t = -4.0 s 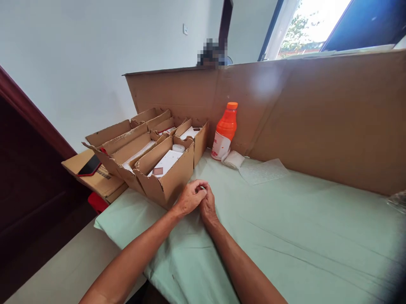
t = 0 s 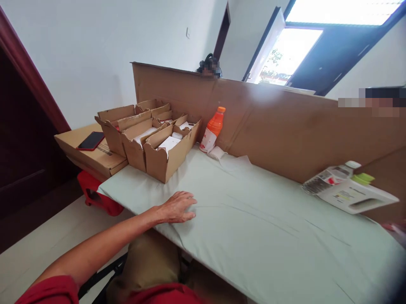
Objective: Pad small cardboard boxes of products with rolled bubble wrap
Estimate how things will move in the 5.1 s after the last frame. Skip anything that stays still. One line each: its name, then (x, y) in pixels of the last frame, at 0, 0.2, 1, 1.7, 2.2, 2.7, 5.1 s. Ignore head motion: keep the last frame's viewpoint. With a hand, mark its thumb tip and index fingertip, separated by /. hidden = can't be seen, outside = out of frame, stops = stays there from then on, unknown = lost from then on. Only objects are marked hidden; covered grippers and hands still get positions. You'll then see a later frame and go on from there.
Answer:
small bubble wrap roll: (177, 136) (177, 136) (205, 142) (229, 148) hidden hidden hidden
left hand: (193, 215)/(198, 205) (201, 191)/(205, 186) (190, 173)/(194, 170) (191, 177)/(196, 175) (191, 178)/(196, 176) (191, 177)/(196, 176) (190, 174)/(193, 167)

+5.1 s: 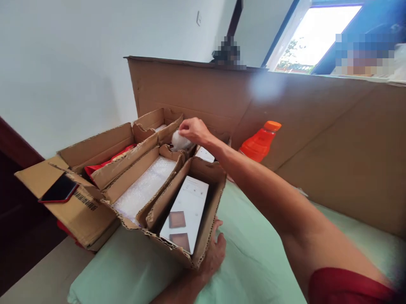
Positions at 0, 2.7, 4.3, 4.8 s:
long flat bubble wrap sheet: (145, 187) (141, 176) (299, 202) (299, 202)
right hand: (181, 133)/(179, 132) (157, 155)/(162, 155) (243, 213)/(237, 212) (241, 216)/(237, 215)

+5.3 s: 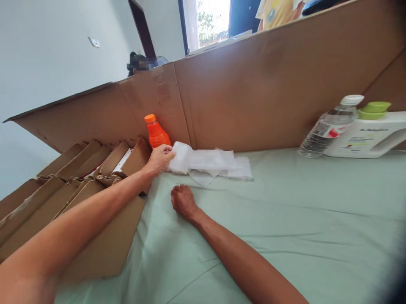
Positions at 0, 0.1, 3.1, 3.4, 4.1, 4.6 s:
rolled bubble wrap strip: hidden hidden hidden hidden (76, 142) (148, 150)

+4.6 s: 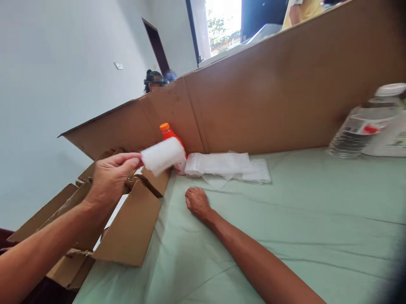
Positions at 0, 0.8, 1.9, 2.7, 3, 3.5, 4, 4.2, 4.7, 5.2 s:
open cardboard box with white product cartons: (124, 223) (124, 223) (210, 263) (205, 240) (204, 198) (209, 195) (207, 194) (205, 194) (196, 185) (195, 187)
rolled bubble wrap strip: (163, 155) (218, 158) (218, 158) (218, 158) (218, 158) (219, 156) (279, 195) (274, 196) (274, 196) (281, 209)
left hand: (141, 160)/(142, 157) (200, 187)/(202, 182) (138, 302)/(157, 260) (181, 258)/(174, 233) (188, 216)/(179, 202) (191, 216)/(182, 206) (190, 216)/(181, 205) (185, 216)/(176, 204) (186, 218)/(173, 202) (182, 218)/(168, 202)
right hand: (188, 197)/(187, 199) (187, 199)/(186, 198) (263, 254)/(251, 248) (258, 280)/(245, 260) (240, 221)/(233, 208) (222, 164)/(216, 156) (297, 189)/(274, 177) (276, 229)/(264, 207) (241, 217)/(233, 196) (285, 211)/(276, 208)

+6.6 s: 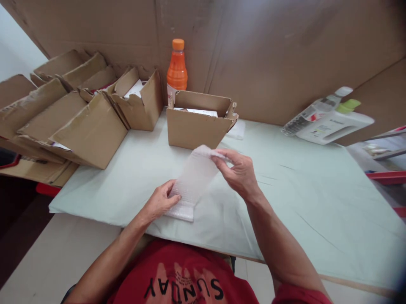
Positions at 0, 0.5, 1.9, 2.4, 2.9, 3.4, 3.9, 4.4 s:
rolled bubble wrap strip: (192, 182) (188, 190) (187, 187) (184, 188) (181, 196) (183, 203) (185, 199) (189, 209)
left hand: (179, 195)/(183, 185) (161, 224)/(173, 201) (166, 217)/(174, 198) (171, 204)/(175, 191) (170, 210)/(175, 196) (171, 213)/(175, 196) (170, 206)/(162, 186) (185, 217)/(178, 189)
right hand: (213, 157)/(208, 154) (203, 157)/(199, 155) (188, 222)/(179, 217) (191, 222)/(184, 213) (193, 217)/(190, 207) (193, 215)/(189, 205) (192, 207)/(189, 198) (190, 216)/(189, 204)

